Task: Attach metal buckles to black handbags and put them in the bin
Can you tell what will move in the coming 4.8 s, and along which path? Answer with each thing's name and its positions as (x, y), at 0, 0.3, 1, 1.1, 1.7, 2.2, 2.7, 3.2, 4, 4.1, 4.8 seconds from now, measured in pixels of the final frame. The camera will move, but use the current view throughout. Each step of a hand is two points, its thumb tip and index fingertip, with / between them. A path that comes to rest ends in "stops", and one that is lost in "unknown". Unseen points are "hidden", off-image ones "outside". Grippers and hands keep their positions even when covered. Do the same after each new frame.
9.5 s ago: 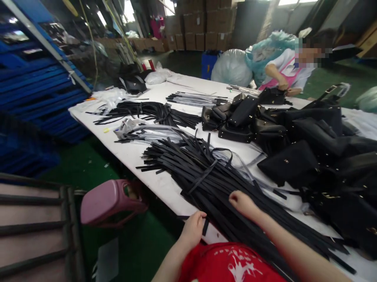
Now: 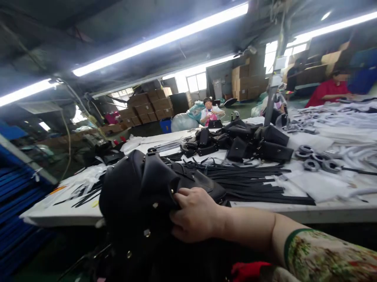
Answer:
bunch of black handbags: (156, 211) (218, 162) (242, 166) (240, 165) (243, 164) (239, 154) stops
black handbag with gold clasp: hidden hidden hidden hidden (246, 146) (247, 141) (244, 143) (249, 137) (268, 142) (275, 141) (278, 154)
scrap of white protective film: hidden hidden hidden hidden hidden hidden hidden hidden (259, 153) (270, 149) (265, 154)
right hand: (166, 234)/(173, 222) (229, 164)/(231, 164) (258, 158)/(259, 162) (258, 158)/(260, 162) (257, 160)/(256, 162) (258, 150)/(256, 151) (259, 155)/(257, 152) (266, 152)/(265, 151) (265, 137)/(265, 142) (271, 132)/(271, 136) (266, 151)/(266, 156)

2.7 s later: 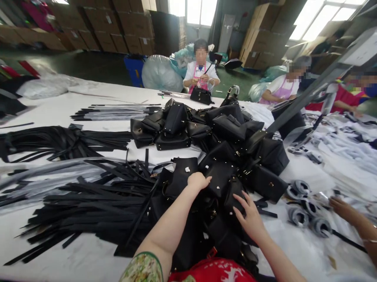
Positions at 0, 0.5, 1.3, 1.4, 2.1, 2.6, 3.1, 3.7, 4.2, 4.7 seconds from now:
black handbag with gold clasp: (219, 176) (234, 192) outside outside outside outside outside outside outside outside
scrap of white protective film: hidden hidden outside outside outside hidden hidden (194, 253) (224, 280) outside
left hand: (213, 178)/(205, 182) (229, 193)/(226, 195) outside outside outside outside (197, 263)/(201, 257) (210, 265)/(202, 264) outside outside
right hand: (236, 207)/(234, 196) (251, 212)/(247, 201) (279, 252)/(269, 244) (314, 261)/(294, 247) (262, 280)/(251, 271) (252, 278)/(248, 267) outside outside outside (222, 263)/(221, 266)

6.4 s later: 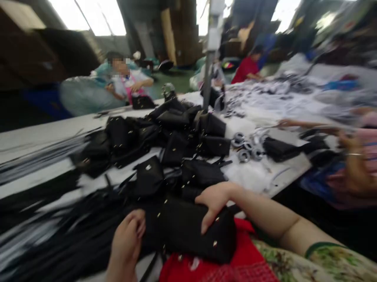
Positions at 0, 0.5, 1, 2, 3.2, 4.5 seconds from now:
black handbag with gold clasp: (194, 229) (202, 205) (209, 196) (227, 160) (210, 182) (220, 187)
right hand: (202, 238)/(201, 220) (220, 217)/(209, 193) (229, 183)/(225, 177) (236, 161)/(236, 161) (221, 180)/(221, 180) (239, 161)/(236, 177)

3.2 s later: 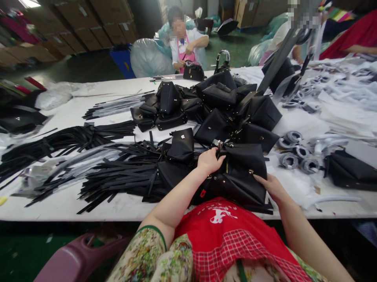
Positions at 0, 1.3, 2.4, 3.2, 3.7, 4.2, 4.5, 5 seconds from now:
black handbag with gold clasp: (239, 172) (254, 182) (242, 196) stops
left hand: (225, 157)/(217, 151) (226, 176)/(229, 165) (238, 198)/(235, 200) (237, 195)/(238, 187) (242, 194)/(239, 195) (228, 192)/(226, 195) (223, 197)/(220, 201) (228, 177)/(225, 183)
right hand: (254, 176)/(252, 175) (301, 166)/(284, 182) (227, 212)/(236, 222) (242, 234)/(238, 216) (240, 235)/(236, 217) (235, 216)/(229, 220) (231, 208)/(228, 212) (234, 210)/(228, 211)

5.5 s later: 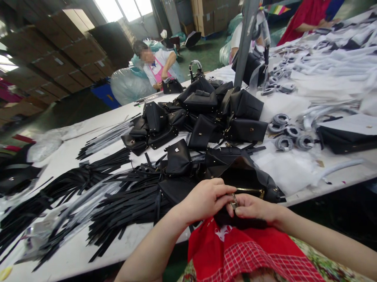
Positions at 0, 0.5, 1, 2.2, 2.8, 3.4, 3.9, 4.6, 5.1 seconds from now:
black handbag with gold clasp: (244, 190) (244, 191) (241, 191) (239, 188) (240, 186) (244, 188) (238, 181) (243, 187) (241, 187)
left hand: (232, 198)/(237, 192) (227, 205)/(225, 205) (225, 209)/(227, 211) (226, 232)/(217, 232) (229, 233)/(224, 239) (218, 204)/(215, 199) (233, 202)/(221, 201) (215, 188)/(206, 190) (224, 198)/(228, 199)
right hand: (237, 213)/(233, 217) (238, 216)/(232, 222) (233, 205)/(234, 233) (230, 232)/(235, 246) (231, 206)/(232, 220) (233, 214)/(234, 227) (228, 220)/(232, 227) (236, 214)/(237, 229) (235, 215)/(236, 228)

